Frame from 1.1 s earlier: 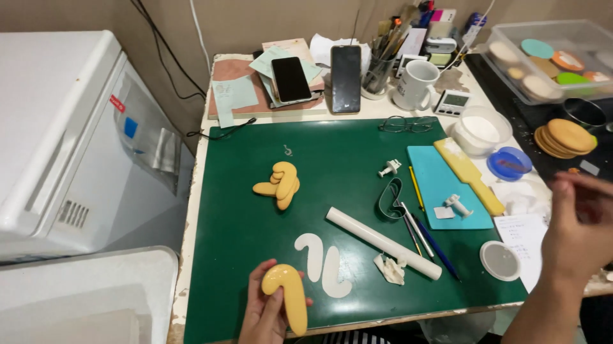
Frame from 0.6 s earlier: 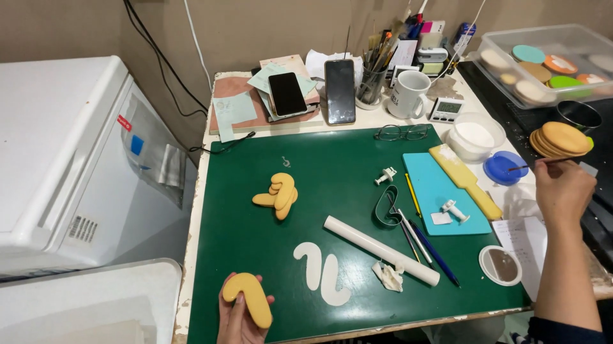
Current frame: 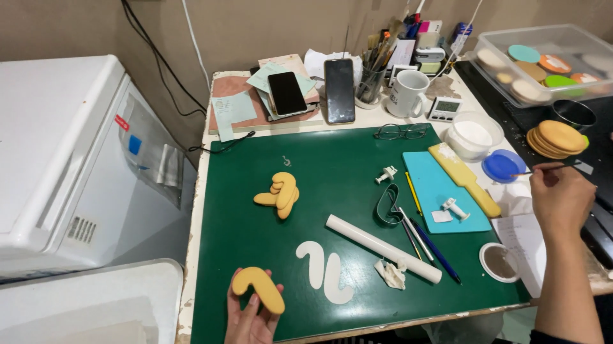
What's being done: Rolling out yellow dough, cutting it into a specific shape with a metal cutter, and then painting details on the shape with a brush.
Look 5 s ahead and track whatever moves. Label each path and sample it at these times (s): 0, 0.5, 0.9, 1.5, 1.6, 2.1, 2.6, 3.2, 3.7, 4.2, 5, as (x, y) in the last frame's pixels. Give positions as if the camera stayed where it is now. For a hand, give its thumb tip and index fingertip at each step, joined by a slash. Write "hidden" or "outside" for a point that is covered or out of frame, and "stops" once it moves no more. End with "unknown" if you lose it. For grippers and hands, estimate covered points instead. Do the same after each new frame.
yellow candy-cane-shaped cookie: (262, 285) (312, 303) (312, 305) (312, 310) (314, 311) (314, 311) (312, 311) (312, 309) stops
thin black paintbrush: (548, 169) (381, 292) (381, 318) (391, 309) (390, 304) (385, 309) (381, 308) (382, 326) (348, 343) (360, 337) (380, 328)
left hand: (256, 294)/(240, 272) (300, 308)/(298, 273) (301, 310)/(299, 273) (298, 316)/(302, 279) (299, 319)/(301, 280) (301, 318)/(304, 279) (297, 318)/(301, 282) (298, 314)/(300, 278) (296, 311)/(296, 277) stops
right hand: (540, 172)/(536, 173) (369, 293)/(358, 285) (364, 314)/(355, 312) (379, 309)/(367, 306) (374, 303)/(363, 299) (372, 307)/(359, 306) (369, 306)/(359, 304) (373, 332)/(366, 325) outside/(357, 343) outside (360, 333)/(351, 327)

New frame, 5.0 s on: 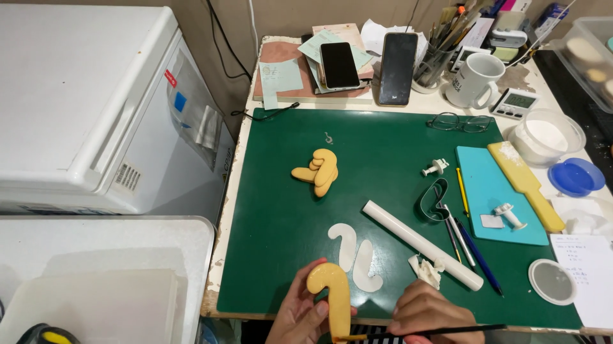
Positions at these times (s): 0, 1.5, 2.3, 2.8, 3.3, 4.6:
yellow candy-cane-shaped cookie: (337, 295) (342, 306) (349, 309) (354, 314) (355, 316) (300, 263)
thin black paintbrush: (421, 333) (444, 300) (450, 284) (443, 294) (420, 308) (476, 283)
left hand: (325, 298)/(324, 262) (328, 311)/(331, 273) (334, 317)/(338, 279) (339, 321)/(344, 283) (343, 321)/(349, 283) (295, 275)/(279, 242)
right hand: (398, 334)/(388, 325) (427, 303)/(414, 293) (436, 280)/(424, 272) (434, 295)/(419, 286) (412, 313)/(394, 302) (495, 224)/(481, 222)

